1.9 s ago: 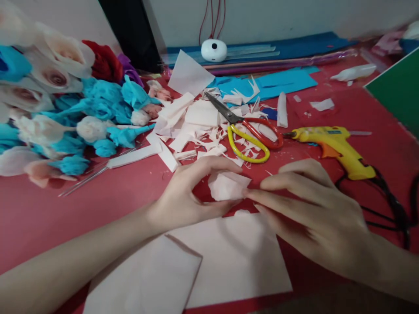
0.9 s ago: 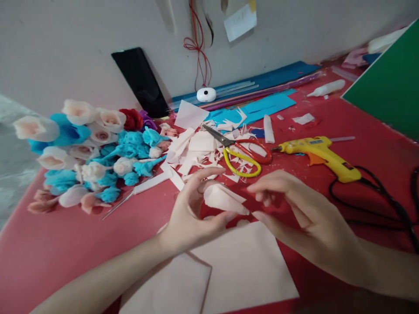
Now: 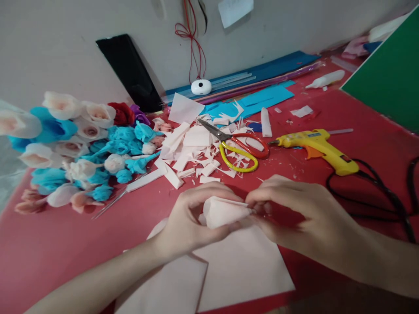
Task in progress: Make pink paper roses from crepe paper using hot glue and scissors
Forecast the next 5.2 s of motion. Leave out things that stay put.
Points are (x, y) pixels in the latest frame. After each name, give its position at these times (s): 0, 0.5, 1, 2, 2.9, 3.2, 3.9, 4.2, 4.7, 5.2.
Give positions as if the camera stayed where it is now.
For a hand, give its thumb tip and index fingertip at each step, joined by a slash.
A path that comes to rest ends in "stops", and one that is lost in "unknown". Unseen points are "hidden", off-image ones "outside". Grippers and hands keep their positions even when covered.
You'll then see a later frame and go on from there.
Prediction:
left hand: (242, 225)/(247, 207) (247, 218)/(248, 207) (242, 215)/(246, 208) (241, 218)/(244, 210) (242, 216)/(243, 208) (246, 218)/(244, 208) (243, 219)/(245, 207) (245, 221)/(245, 207) (244, 221)/(244, 208) (242, 219)/(244, 207)
right hand: (255, 213)/(251, 210) (255, 209)/(250, 211) (253, 205)/(249, 210) (251, 208)/(250, 210) (254, 202)/(250, 206) (254, 208)/(248, 207) (252, 221)/(249, 206) (253, 214)/(248, 208) (254, 215)/(250, 210) (253, 211)/(247, 205)

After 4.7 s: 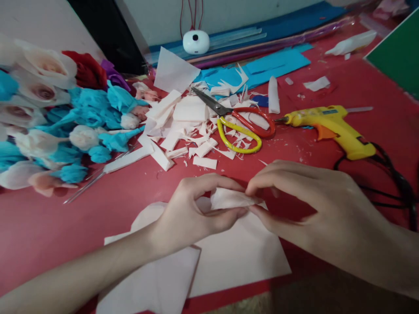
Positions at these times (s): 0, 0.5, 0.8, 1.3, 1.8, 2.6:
left hand: (245, 209)/(246, 194) (242, 206)/(246, 193) (243, 207)/(247, 194) (243, 207)/(244, 193) (241, 200)/(241, 190) (242, 202)/(241, 191)
right hand: (258, 202)/(253, 197) (256, 197)/(251, 190) (253, 197)/(248, 187) (256, 196)/(252, 193) (267, 193)/(247, 192) (279, 175)/(259, 167)

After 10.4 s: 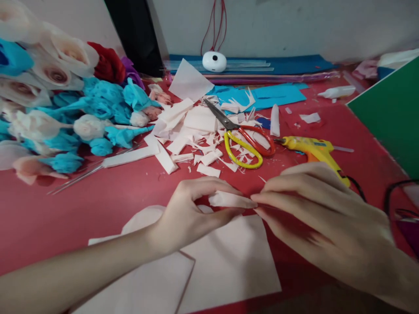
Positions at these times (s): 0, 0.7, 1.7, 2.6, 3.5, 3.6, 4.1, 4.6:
pink crepe paper rosebud on wire: (231, 201) (228, 200) (227, 195) (226, 196) (227, 195) stops
left hand: (240, 211)/(248, 201) (237, 211)/(243, 201) (238, 203)/(243, 196) (236, 204)/(239, 193) (238, 202)/(240, 193) (239, 203)/(241, 196) (241, 202)/(242, 193) (243, 201)/(249, 193)
right hand: (265, 207)/(257, 203) (256, 201)/(252, 201) (255, 216)/(244, 201) (257, 216)/(248, 208) (267, 219)/(252, 199) (270, 218)/(256, 198) (274, 214)/(264, 199) (277, 189)/(266, 183)

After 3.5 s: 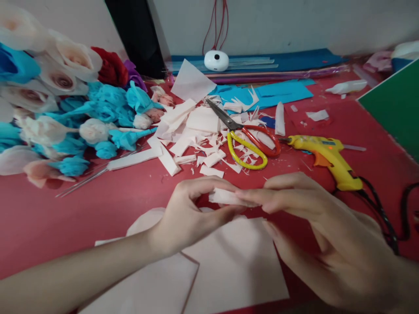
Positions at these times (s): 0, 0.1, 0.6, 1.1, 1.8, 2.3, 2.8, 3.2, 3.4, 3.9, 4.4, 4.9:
pink crepe paper rosebud on wire: (230, 198) (231, 196) (231, 197) (233, 196) (236, 208) (233, 198) (232, 201) (227, 180) (226, 171) (209, 167) (207, 164) hidden
left hand: (242, 206)/(244, 197) (243, 207)/(245, 199) (246, 205)/(246, 196) (248, 205)/(253, 197) (249, 215)/(257, 208) (247, 204)/(254, 199) (246, 211)/(252, 205) (245, 196)/(245, 180) (254, 206)/(253, 199) (251, 198)/(259, 212) (251, 202)/(260, 208) (185, 111)/(184, 135)
right hand: (273, 224)/(257, 204) (276, 223)/(261, 203) (280, 220)/(270, 204) (284, 192)/(271, 187) (268, 203)/(264, 213) (291, 182)/(279, 186) (261, 202)/(254, 207) (264, 201)/(263, 214) (260, 199)/(258, 218) (251, 209)/(252, 232) (251, 210)/(245, 241) (258, 191)/(263, 208)

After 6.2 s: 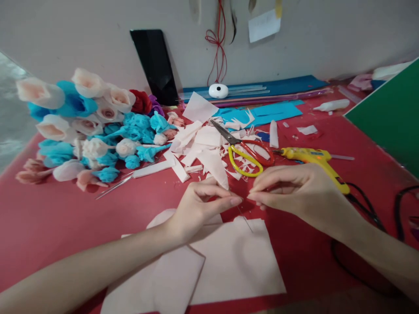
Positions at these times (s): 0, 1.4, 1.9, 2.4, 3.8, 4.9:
right hand: (251, 196)/(254, 198) (254, 186)/(252, 187) (253, 189)/(249, 188) (251, 189)/(252, 189) (253, 194)/(248, 195) (252, 196)/(253, 196)

